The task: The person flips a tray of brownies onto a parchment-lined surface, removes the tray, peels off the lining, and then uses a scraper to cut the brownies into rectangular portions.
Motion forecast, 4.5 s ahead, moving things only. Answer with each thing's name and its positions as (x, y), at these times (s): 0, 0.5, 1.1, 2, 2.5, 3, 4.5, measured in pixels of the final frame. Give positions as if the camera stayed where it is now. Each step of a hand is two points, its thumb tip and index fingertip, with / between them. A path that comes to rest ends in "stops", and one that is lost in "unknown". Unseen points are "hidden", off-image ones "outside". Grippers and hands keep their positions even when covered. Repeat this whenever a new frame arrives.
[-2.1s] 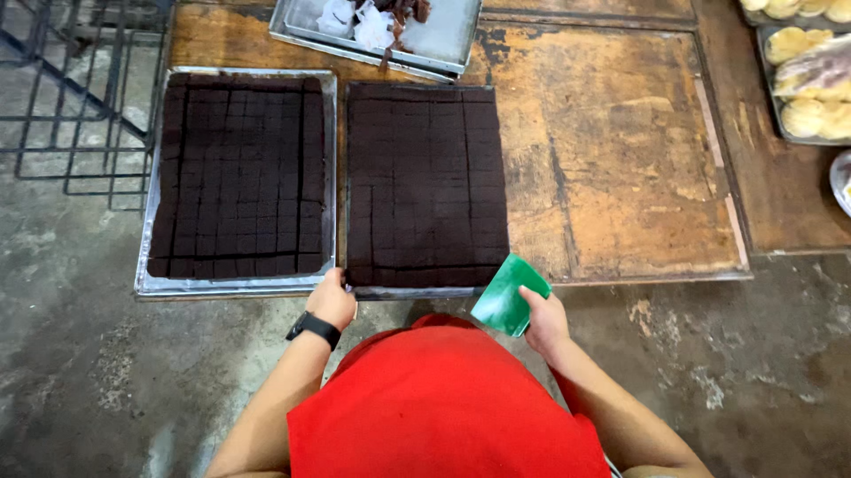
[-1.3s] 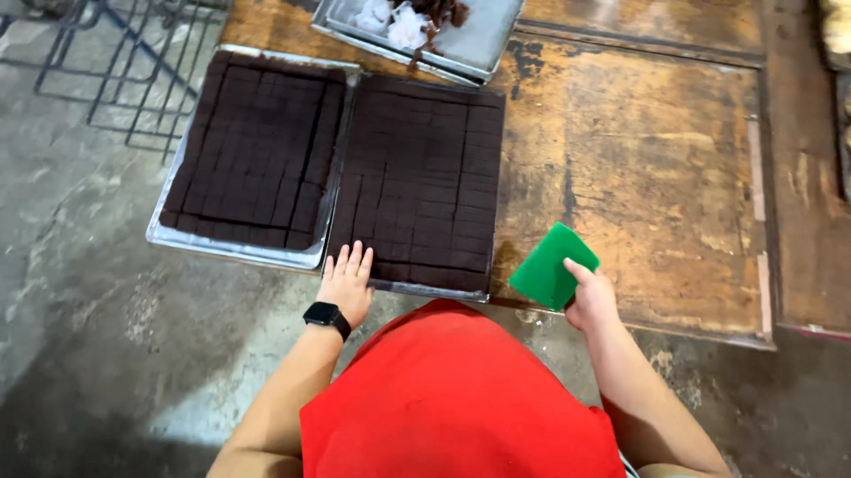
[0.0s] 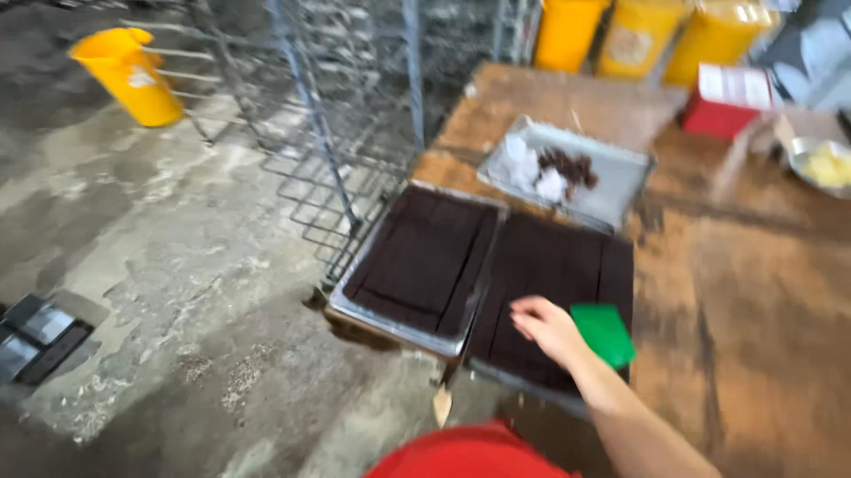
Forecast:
right hand: (517, 317)/(514, 309) (467, 339)/(464, 329) (525, 239)/(521, 235) outside unknown

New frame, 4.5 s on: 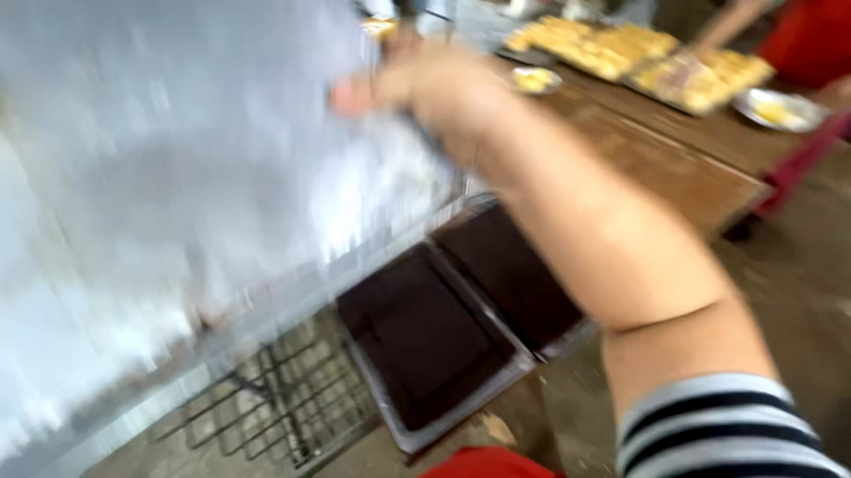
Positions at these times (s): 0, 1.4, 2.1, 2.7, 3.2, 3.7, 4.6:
shallow metal baking sheet: hidden (699, 212) (630, 135) (557, 163) (562, 191) (555, 178) (551, 147)
deep metal baking pan: (186, 199) hidden hidden (609, 168) (591, 188) (575, 204) (575, 204)
white parchment sheet: hidden hidden hidden (633, 97) (617, 90) stops
left hand: (68, 309)/(45, 288) (536, 130)/(542, 129) (496, 141)/(504, 144) (503, 168)/(490, 162) (523, 200)/(507, 203) (519, 195)/(509, 204) (528, 142)/(509, 141)
right hand: (347, 106)/(359, 66) outside (771, 20)/(756, 18) (624, 98)/(610, 106) (606, 143)/(600, 146) (609, 123)/(612, 123) (627, 81)/(604, 98)

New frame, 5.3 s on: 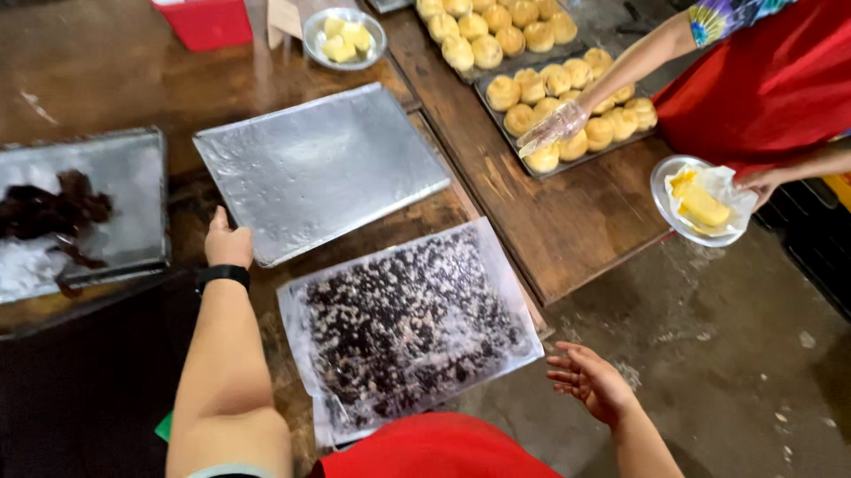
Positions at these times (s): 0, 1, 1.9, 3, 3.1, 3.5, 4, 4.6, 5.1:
shallow metal baking sheet: (322, 170) (322, 212) (322, 212) (322, 212) (322, 212) (322, 212) (341, 209) (312, 191) (489, 299)
white parchment sheet: (410, 329) (483, 375) (401, 457) (80, 307) (65, 300) (79, 286) stops
left hand: (252, 225)/(238, 198) outside (387, 421)/(400, 417) (82, 301)/(60, 292) (93, 298)/(49, 279) (236, 300)/(210, 291) (278, 308)/(270, 307) (261, 260)/(249, 242) outside/(245, 426)
right hand: (576, 350)/(559, 344) (479, 387)/(472, 352) outside (504, 444)/(495, 447) (503, 459)/(497, 460) (464, 434)/(463, 430) (463, 408)/(460, 403) (508, 343)/(519, 325) (562, 260)/(602, 228)

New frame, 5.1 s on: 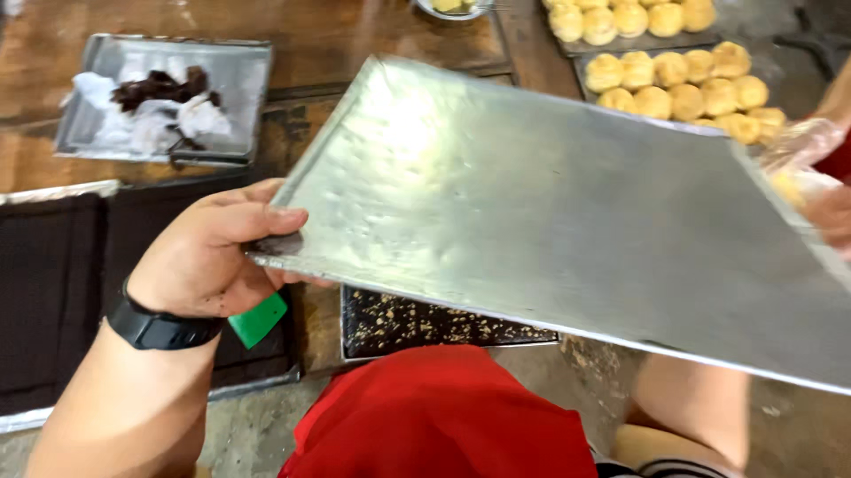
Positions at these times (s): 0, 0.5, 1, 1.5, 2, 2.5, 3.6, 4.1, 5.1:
shallow metal baking sheet: (545, 219) (510, 199) (456, 274) (456, 290) (470, 237) (474, 328) (466, 354) (484, 360) (462, 341)
deep metal baking pan: (449, 325) (449, 325) (463, 360) (467, 377) (475, 162) (448, 250) (458, 282) (460, 284) (475, 177)
left hand: (284, 209)/(328, 190) (360, 254)/(333, 222) (370, 284)/(348, 277) (367, 295)/(363, 289) (366, 263)/(360, 234) (335, 292)/(353, 277) (377, 315)/(352, 310) (376, 322)/(357, 322) (323, 207)/(333, 176)
right hand: (632, 194)/(686, 175) (663, 200)/(684, 195) (538, 257)/(563, 253) (544, 273)/(546, 271) (578, 260)/(581, 234) (581, 272)/(560, 254) (536, 302)/(560, 295) (541, 301)/(558, 287) (629, 139)/(608, 137)

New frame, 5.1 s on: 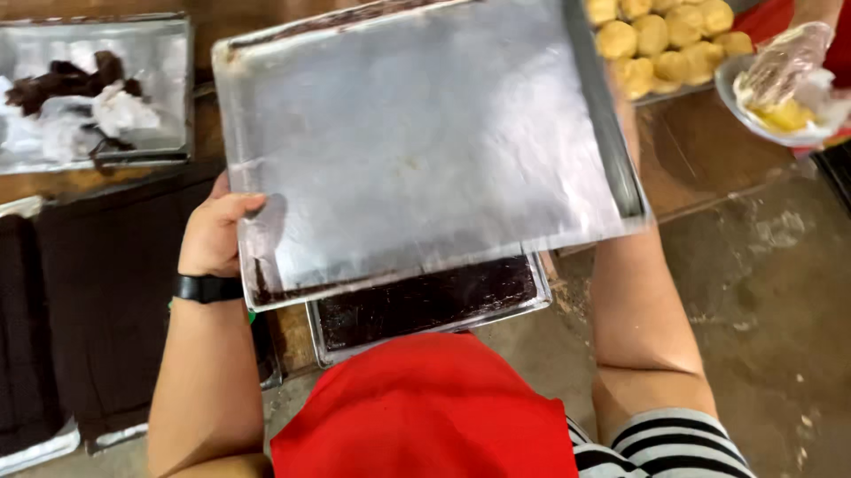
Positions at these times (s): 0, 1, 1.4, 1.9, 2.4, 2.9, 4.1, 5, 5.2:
shallow metal baking sheet: (432, 325) (400, 257) stops
deep metal baking pan: (425, 146) (346, 150) stops
nut-topped brownie slab: (425, 303) (401, 249) stops
chocolate-stained baking liner: (425, 303) (401, 248) (403, 250) (410, 262) stops
left hand: (255, 200)/(264, 159) (314, 272)/(292, 223) (379, 361)/(367, 323) (344, 383)/(313, 360) (354, 383)/(334, 362) (408, 361)/(407, 356) (368, 375)/(366, 363) (438, 355)/(431, 352) (431, 353)/(428, 350)
right hand: (599, 83)/(575, 82) (528, 299)/(539, 283) (526, 287)/(534, 269) (525, 305)/(530, 272) (525, 316)/(520, 303) (457, 342)/(448, 337) (453, 352)/(440, 343) (447, 335)/(442, 332) (454, 344)/(439, 332)

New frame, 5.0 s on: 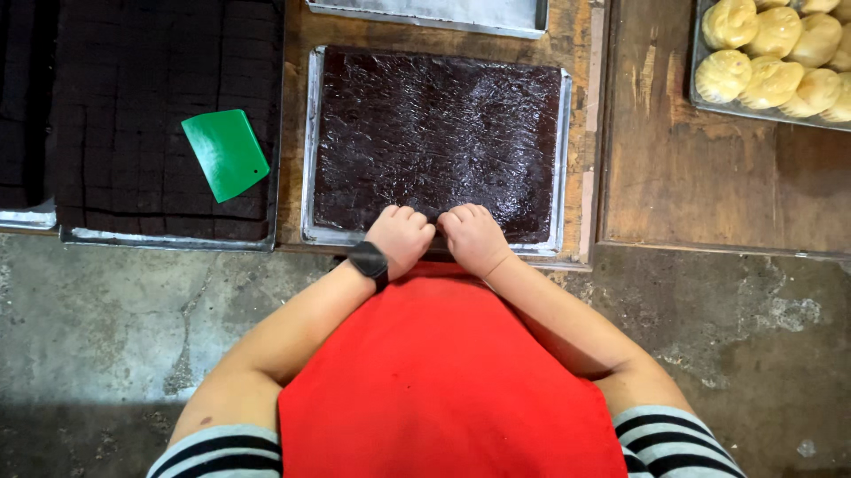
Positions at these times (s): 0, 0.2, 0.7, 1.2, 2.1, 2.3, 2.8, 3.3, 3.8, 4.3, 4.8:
chocolate-stained baking liner: (436, 143) (434, 145) (433, 150) (434, 146) (421, 128) (422, 126) (429, 125) (429, 122) (427, 119) (429, 115) (434, 111)
left hand: (430, 242)/(425, 236) (424, 239)/(421, 236) (417, 226)/(412, 226) (408, 223)/(413, 218) (265, 146)/(266, 134) (319, 154)/(315, 131) (408, 206)/(403, 201) (373, 163)/(369, 157) (395, 175)/(391, 178) (294, 155)/(287, 155) (258, 147)/(262, 141)
right hand: (446, 229)/(442, 223) (450, 239)/(439, 221) (445, 227)/(449, 226) (440, 231)/(444, 231) (453, 151)/(455, 153) (466, 129)/(466, 118) (443, 178)/(446, 177) (541, 151)/(532, 144) (459, 213)/(464, 211) (509, 200)/(524, 174) (456, 203)/(465, 202)

